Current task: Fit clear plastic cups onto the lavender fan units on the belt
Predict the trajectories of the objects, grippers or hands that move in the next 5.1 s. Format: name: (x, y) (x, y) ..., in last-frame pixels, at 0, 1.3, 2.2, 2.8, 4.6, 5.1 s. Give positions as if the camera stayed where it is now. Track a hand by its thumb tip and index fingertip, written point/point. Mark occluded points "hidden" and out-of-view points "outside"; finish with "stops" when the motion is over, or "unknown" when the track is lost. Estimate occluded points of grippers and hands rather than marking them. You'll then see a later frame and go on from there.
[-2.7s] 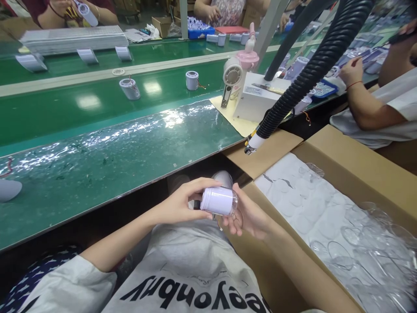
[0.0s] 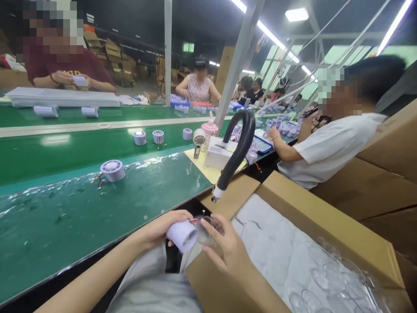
lavender fan unit: (182, 236) (190, 253) (192, 257) (192, 257) (151, 142) (151, 142)
lavender fan unit: (113, 170) (113, 170) (113, 170) (113, 170) (113, 170) (153, 173)
clear plastic cup: (208, 230) (205, 253) (203, 260) (202, 258) (151, 145) (151, 145)
left hand: (189, 217)/(193, 223) (189, 278)/(199, 231) (186, 290)/(200, 236) (189, 278)/(198, 238) (136, 149)/(116, 151) (157, 169)/(155, 165)
right hand: (207, 245)/(201, 220) (203, 269)/(200, 242) (207, 241)/(203, 255) (207, 261)/(196, 244) unknown

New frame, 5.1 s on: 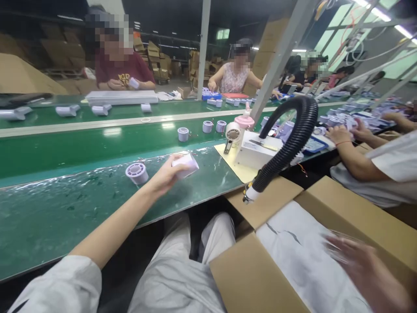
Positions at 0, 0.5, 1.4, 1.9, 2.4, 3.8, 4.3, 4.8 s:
lavender fan unit: (186, 164) (212, 250) (220, 248) (220, 243) (221, 247) (227, 251) (226, 257) (224, 259)
clear plastic cup: (339, 250) (236, 239) (233, 252) (231, 248) (231, 251) (242, 257) (241, 263) (239, 266)
left hand: (190, 161)/(187, 157) (223, 244)/(226, 231) (219, 275)/(231, 234) (219, 261)/(225, 225) (216, 272)/(227, 223) (220, 281)/(238, 233) (217, 286)/(238, 239) (219, 287)/(236, 245)
right hand: (342, 231)/(320, 232) (231, 250)/(224, 226) (234, 243)/(246, 259) (231, 264)/(228, 241) (233, 262)/(231, 239) (243, 262)/(239, 241) (247, 242)/(238, 256) (241, 242)/(228, 277)

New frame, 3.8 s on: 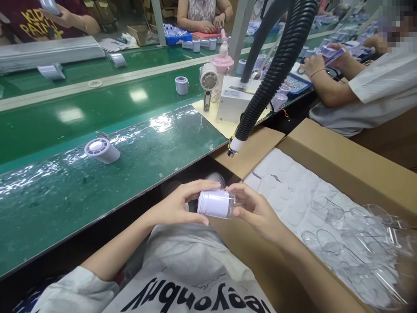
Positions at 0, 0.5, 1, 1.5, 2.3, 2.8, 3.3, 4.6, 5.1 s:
lavender fan unit: (214, 203) (213, 209) (213, 211) (211, 207) (191, 133) (135, 89) (191, 79) stops
lavender fan unit: (102, 150) (102, 150) (102, 150) (102, 150) (102, 150) (102, 150) (140, 159) (210, 197) (212, 203)
clear plastic cup: (226, 205) (226, 211) (224, 213) (222, 210) (197, 136) (138, 93) (191, 82) stops
left hand: (210, 229)/(222, 186) (208, 233)/(222, 191) (209, 233)/(221, 197) (210, 226)/(216, 188) (190, 133)/(181, 129) (142, 94)/(124, 80) (139, 152)/(138, 151) (210, 212)/(212, 181) (206, 227)/(214, 185)
right hand: (229, 209)/(225, 193) (232, 191)/(225, 205) (228, 193)/(218, 223) (224, 220)/(217, 207) (277, 182)/(271, 177) unknown

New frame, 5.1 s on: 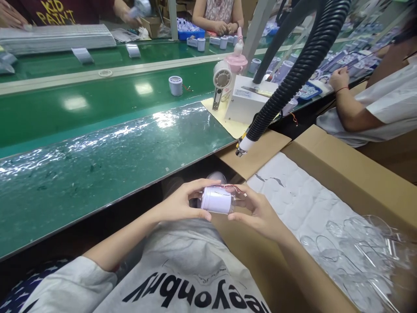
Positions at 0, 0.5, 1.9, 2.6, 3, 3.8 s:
lavender fan unit: (216, 200) (217, 203) (230, 169) (223, 171) (216, 194) (219, 205)
clear plastic cup: (231, 201) (227, 204) (235, 176) (231, 178) (229, 197) (230, 209)
left hand: (212, 222)/(222, 182) (211, 225)/(223, 186) (237, 164)/(237, 153) (227, 175)/(231, 155) (215, 214)/(227, 179) (212, 226)/(230, 188)
right hand: (227, 216)/(225, 190) (229, 209)/(225, 192) (241, 168)/(226, 170) (239, 167)/(226, 171) (229, 210)/(229, 190) (236, 205)/(229, 196)

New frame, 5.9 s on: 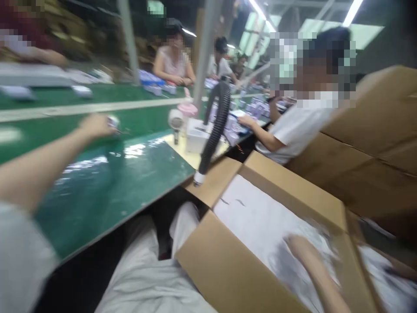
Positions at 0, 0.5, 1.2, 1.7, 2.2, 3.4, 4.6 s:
lavender fan unit: (112, 124) (121, 131) stops
lavender fan unit: hidden outside (76, 200) (164, 240) (177, 237) (178, 245) (178, 245)
clear plastic cup: (114, 127) (121, 134) stops
clear plastic cup: hidden hidden (215, 231) (186, 227) (189, 235) (190, 245) (189, 245)
left hand: (134, 131)/(129, 129) (21, 168)/outside (95, 189)/(89, 191) (174, 229)/(176, 231) (179, 257)/(183, 221) (172, 275)/(183, 224) (171, 265)/(180, 223)

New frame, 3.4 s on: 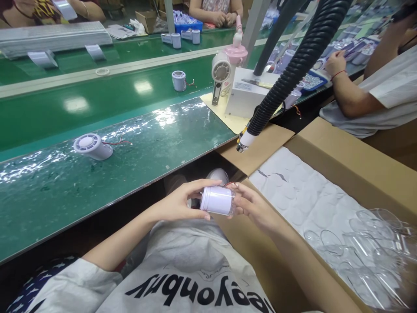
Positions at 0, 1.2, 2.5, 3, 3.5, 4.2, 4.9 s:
lavender fan unit: (216, 200) (216, 200) hidden (146, 83) stops
lavender fan unit: (93, 147) (93, 147) (93, 147) (93, 147) (116, 149) (210, 190) (213, 195)
clear plastic cup: (227, 203) (226, 203) hidden (146, 86) stops
clear plastic cup: hidden hidden (344, 242) (307, 219) (270, 195) (226, 193) (227, 198)
right hand: (230, 196)/(224, 189) (227, 214)/(222, 194) (347, 229)/(343, 226) unknown

